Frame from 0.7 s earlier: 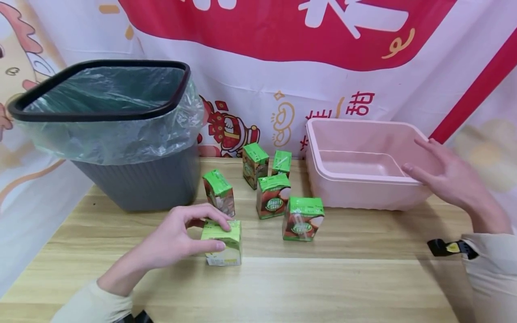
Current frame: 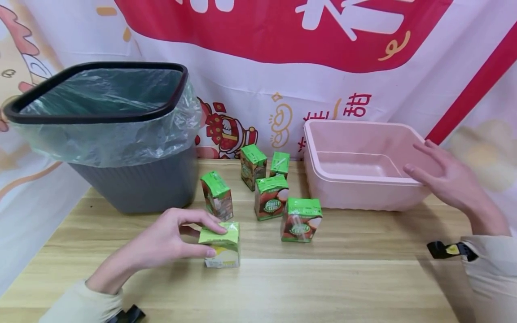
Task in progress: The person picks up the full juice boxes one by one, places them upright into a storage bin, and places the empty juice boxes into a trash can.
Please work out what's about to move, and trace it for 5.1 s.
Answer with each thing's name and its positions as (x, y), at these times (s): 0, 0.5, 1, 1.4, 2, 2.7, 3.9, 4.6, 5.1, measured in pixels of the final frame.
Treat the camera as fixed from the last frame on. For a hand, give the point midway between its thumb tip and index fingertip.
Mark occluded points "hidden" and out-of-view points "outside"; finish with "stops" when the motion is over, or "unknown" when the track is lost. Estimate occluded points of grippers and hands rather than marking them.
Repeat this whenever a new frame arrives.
yellow-green pear juice box: (221, 245) (222, 243) (233, 242) (241, 222) (252, 188) (273, 155) (328, 125) (347, 131) (358, 139)
left hand: (218, 243) (220, 239) (232, 234) (238, 212) (248, 172) (269, 136) (327, 104) (345, 112) (357, 121)

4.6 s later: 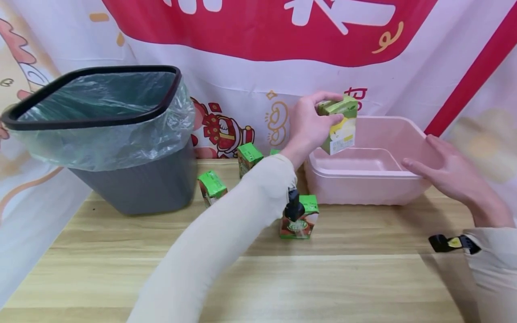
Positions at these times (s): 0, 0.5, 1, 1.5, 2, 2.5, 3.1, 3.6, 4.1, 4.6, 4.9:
yellow-green pear juice box: (338, 126) (350, 133) (351, 139) (349, 149) (351, 155) (344, 159) stops
left hand: (339, 107) (351, 116) (351, 122) (352, 132) (350, 143) (351, 141) (365, 126) (341, 129) (311, 167) (303, 191) (305, 199)

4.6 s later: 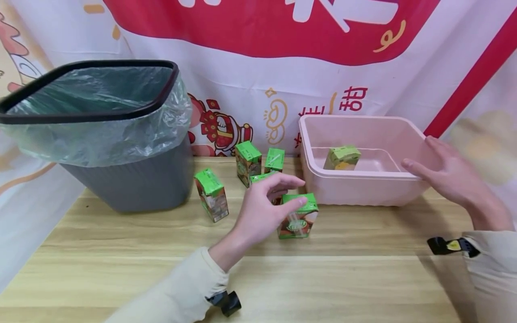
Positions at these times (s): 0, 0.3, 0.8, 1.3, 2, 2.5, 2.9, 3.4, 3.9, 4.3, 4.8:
green and brown coconut juice box: (297, 216) (298, 216) (298, 216) (297, 215) (298, 216) (300, 209) (298, 195) (294, 169) (304, 141) (322, 123) (329, 117)
left hand: (301, 191) (303, 199) (299, 206) (298, 208) (299, 208) (300, 199) (298, 181) (294, 152) (304, 122) (321, 104) (329, 99)

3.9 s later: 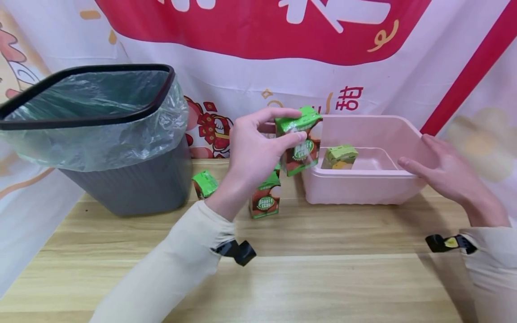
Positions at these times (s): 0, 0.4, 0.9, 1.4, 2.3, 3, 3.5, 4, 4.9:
green and brown coconut juice box: (299, 141) (317, 122) (324, 117) (323, 121) (328, 134) (327, 143) (326, 145) (328, 147) (320, 149)
left hand: (299, 122) (316, 104) (323, 99) (322, 109) (329, 124) (327, 134) (328, 136) (327, 139) (330, 135)

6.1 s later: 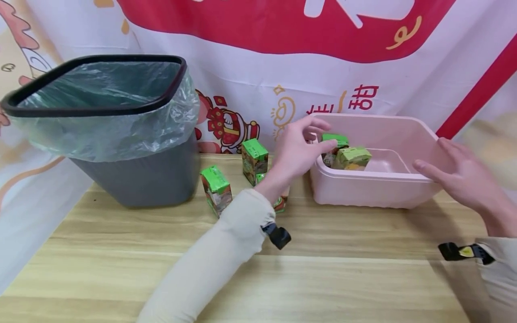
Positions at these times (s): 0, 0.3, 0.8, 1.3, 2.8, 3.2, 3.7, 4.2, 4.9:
green and brown coconut juice box: (275, 196) (275, 196) (275, 196) (275, 196) (273, 191) (273, 191) (275, 193) (288, 185) (307, 142)
left hand: (329, 135) (307, 137) (284, 156) (278, 174) (275, 183) (274, 183) (276, 185) (284, 174) (298, 126)

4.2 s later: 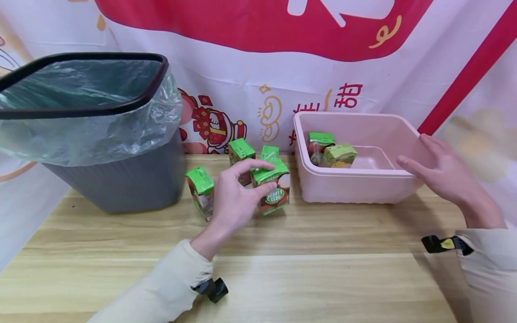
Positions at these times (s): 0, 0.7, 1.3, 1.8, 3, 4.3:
green and brown coconut juice box: (271, 186) (282, 140) (316, 119) (328, 127) (331, 148) (329, 163)
left hand: (272, 174) (284, 125) (315, 103) (328, 111) (334, 137) (333, 156)

